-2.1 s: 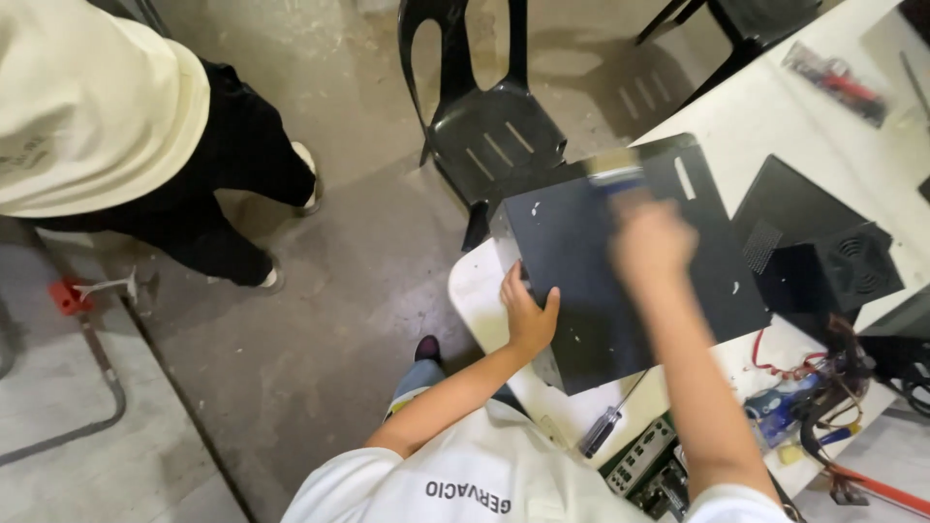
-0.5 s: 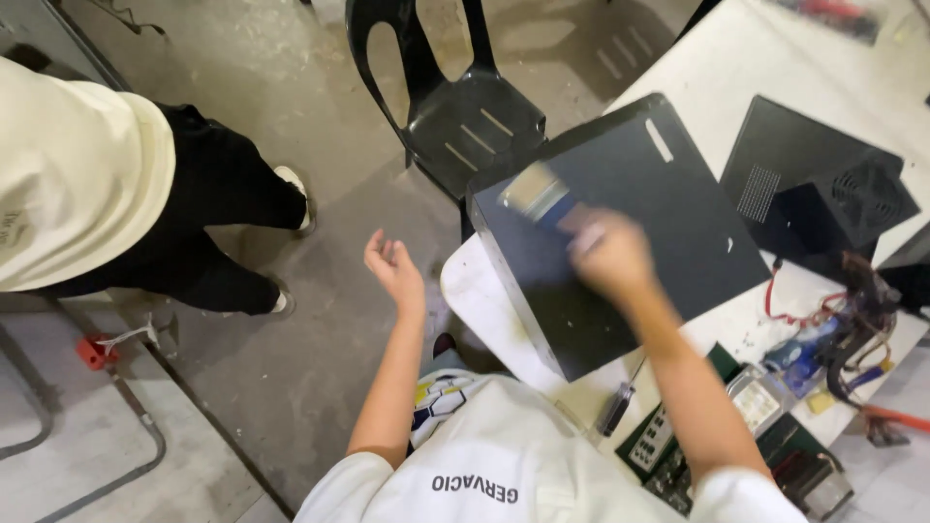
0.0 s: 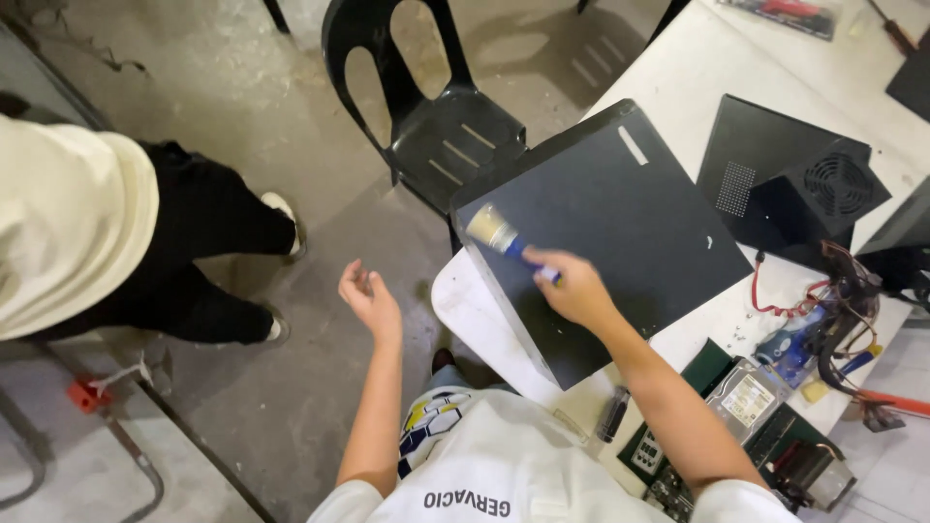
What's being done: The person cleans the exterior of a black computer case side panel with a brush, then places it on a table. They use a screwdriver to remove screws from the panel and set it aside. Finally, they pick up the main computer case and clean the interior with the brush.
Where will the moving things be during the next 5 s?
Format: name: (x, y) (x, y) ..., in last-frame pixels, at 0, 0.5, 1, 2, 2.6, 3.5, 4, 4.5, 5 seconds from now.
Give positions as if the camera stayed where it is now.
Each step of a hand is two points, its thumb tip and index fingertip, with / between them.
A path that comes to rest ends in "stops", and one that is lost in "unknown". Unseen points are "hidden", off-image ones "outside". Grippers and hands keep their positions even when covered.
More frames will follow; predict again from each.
black computer case: (603, 240) (603, 240) (603, 240) (617, 247) (624, 245) (693, 240) (625, 257) (599, 250) (656, 273)
wide paintbrush with blue handle: (511, 244) (620, 173) (689, 242) (662, 391) (836, 397) (880, 339) (861, 346) stops
left hand: (372, 274)/(356, 263) (392, 273)/(382, 261) (406, 281)/(403, 270) (488, 281)/(487, 266) (620, 375)/(628, 323) (619, 343)/(626, 311) (531, 183)/(513, 157) (518, 172)/(499, 157) (520, 220)/(509, 222)
right hand: (550, 256)/(550, 240) (634, 206)/(626, 187) (669, 290)/(667, 273) (681, 432)/(672, 406) (828, 421)/(838, 417) (889, 350)/(903, 351) (633, 345)/(632, 335) (630, 318)/(646, 325) (659, 257)/(698, 272)

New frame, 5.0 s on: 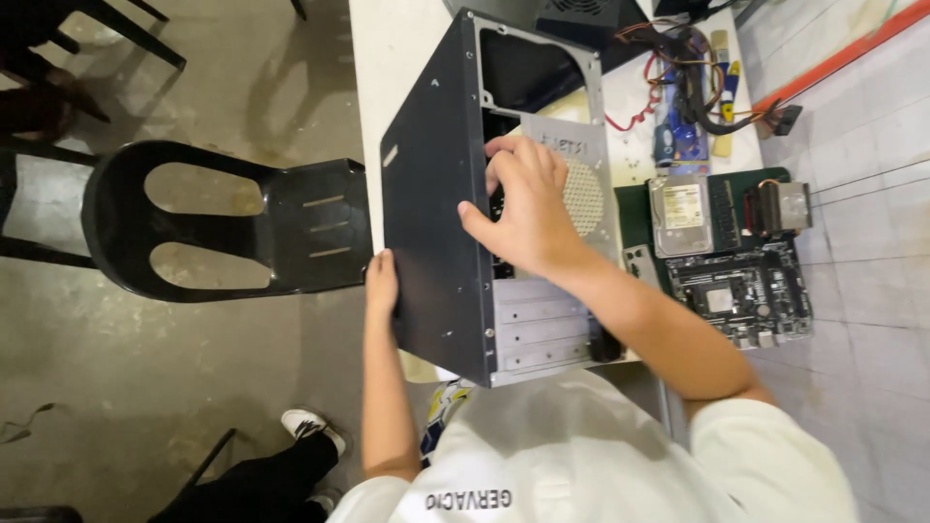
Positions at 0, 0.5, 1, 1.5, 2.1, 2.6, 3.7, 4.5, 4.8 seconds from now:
black computer case: (494, 203) (464, 207) (423, 212) (434, 205) (398, 212) (418, 205) (327, 230) (392, 226) (436, 229)
left hand: (385, 245)/(384, 250) (391, 258)/(386, 217) (376, 283)/(339, 216) (374, 285)/(337, 219) (331, 291)/(304, 228) (320, 292)/(295, 232) (203, 313)/(188, 270) (279, 323)/(280, 297) (331, 313)/(330, 302)
right hand: (463, 210)/(497, 195) (391, 214)/(425, 196) (535, 169)/(540, 144) (522, 229)/(504, 205) (475, 231)/(451, 213) (517, 233)/(522, 224) (441, 252)/(465, 243) (503, 243)/(509, 247) (530, 241)/(542, 242)

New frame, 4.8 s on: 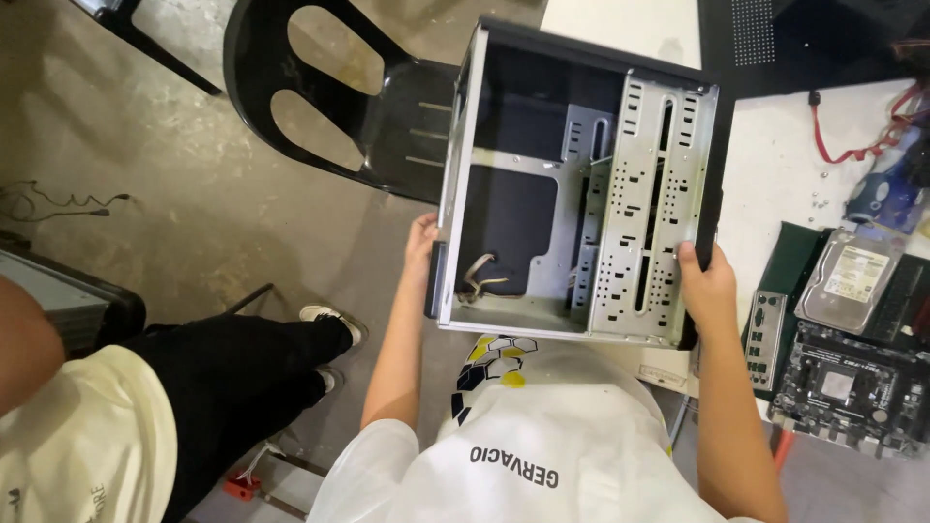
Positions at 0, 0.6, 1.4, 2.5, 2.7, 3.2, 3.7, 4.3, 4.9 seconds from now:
black computer case: (578, 186) (577, 210) (598, 221) (595, 217) (602, 220) (578, 217) (590, 213) stops
metal I/O shield plate: (764, 338) (764, 338) (764, 338) (764, 338) (764, 338) (764, 338) (774, 332) (816, 297) (743, 328)
left hand: (434, 226)/(434, 215) (453, 238)/(459, 229) (452, 198)/(468, 195) (501, 126)/(510, 123) (503, 126)/(513, 124) (498, 129)/(505, 124) (512, 136)/(496, 98) (837, 340)/(815, 270) (753, 314)/(746, 295)
right hand: (685, 241)/(691, 246) (676, 242)/(701, 241) (691, 261)/(721, 261) (687, 324)/(711, 311) (692, 327)/(712, 308) (754, 354)/(740, 327) (748, 354)/(760, 351) (783, 339)/(808, 324) outside

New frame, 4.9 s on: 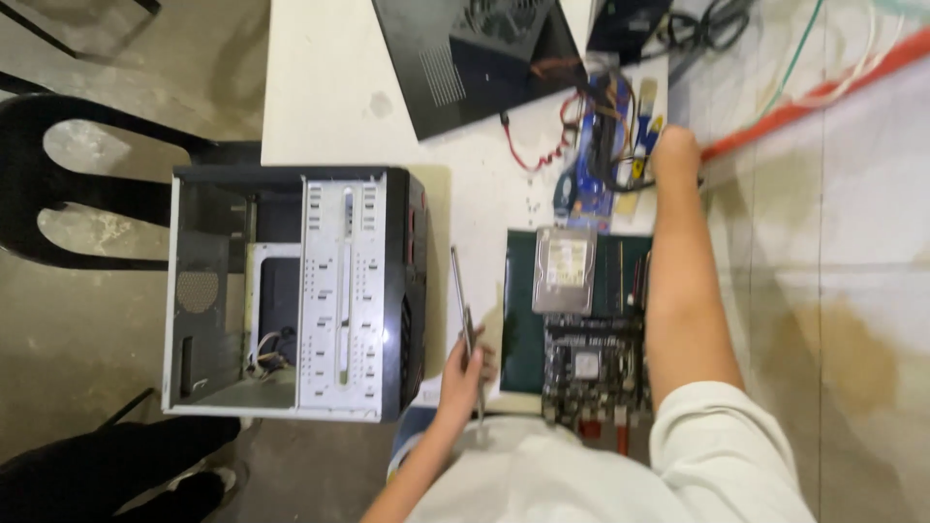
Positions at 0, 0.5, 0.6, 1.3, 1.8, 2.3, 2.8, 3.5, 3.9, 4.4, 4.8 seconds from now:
narrow paintbrush with blue and yellow handle: (654, 142) (661, 118) (663, 123) (468, 345) (338, 474) (393, 456) (461, 433) (448, 488) (449, 447) (549, 357) (547, 321)
metal I/O shield plate: (474, 363) (462, 354) (462, 350) (442, 300) (275, 390) (334, 342) (399, 343) (401, 378) (405, 365) (307, 370) (152, 315)
left hand: (480, 347)/(482, 329) (471, 355)/(470, 333) (459, 343)/(460, 316) (420, 271)/(456, 268) (251, 378)/(300, 350) (315, 326)/(362, 311) (404, 316)/(409, 306) (364, 318)/(437, 304) (368, 302)/(433, 293) (280, 306)/(344, 319) (175, 313)/(166, 311)
right hand: (656, 140)/(661, 141) (651, 119)/(671, 117) (658, 114)/(676, 106) (491, 376)/(477, 364) (364, 493)/(394, 467) (439, 488)/(425, 461) (494, 481)/(474, 463) (483, 514)/(452, 493) (487, 488)/(458, 472) (586, 369)/(584, 359) (572, 321)/(577, 320)

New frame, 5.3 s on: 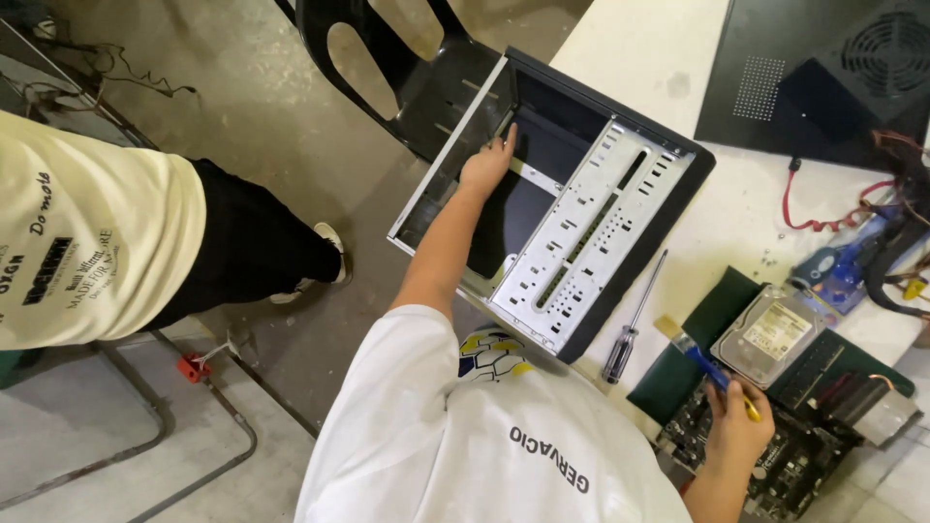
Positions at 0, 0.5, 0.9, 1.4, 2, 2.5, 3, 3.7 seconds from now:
narrow paintbrush with blue and yellow handle: (705, 365) (699, 361) (696, 362) (696, 363) (696, 372) (696, 371) (713, 358) (670, 327)
metal I/O shield plate: (501, 134) (473, 160) (465, 171) (472, 169) hidden hidden hidden hidden
left hand: (494, 155)/(516, 120) (491, 186)/(499, 166) (440, 213)/(469, 175) (453, 203)/(474, 173) (465, 193)/(490, 164) (491, 194)/(506, 167) (464, 253)/(467, 213) (454, 252)/(460, 250)
right hand: (737, 378)/(735, 379) (729, 377)/(731, 377) (724, 376)/(726, 376) (725, 378)/(726, 378) (725, 389)/(724, 388) (727, 386)/(726, 387) (757, 382)/(747, 384) (659, 356)/(676, 348)

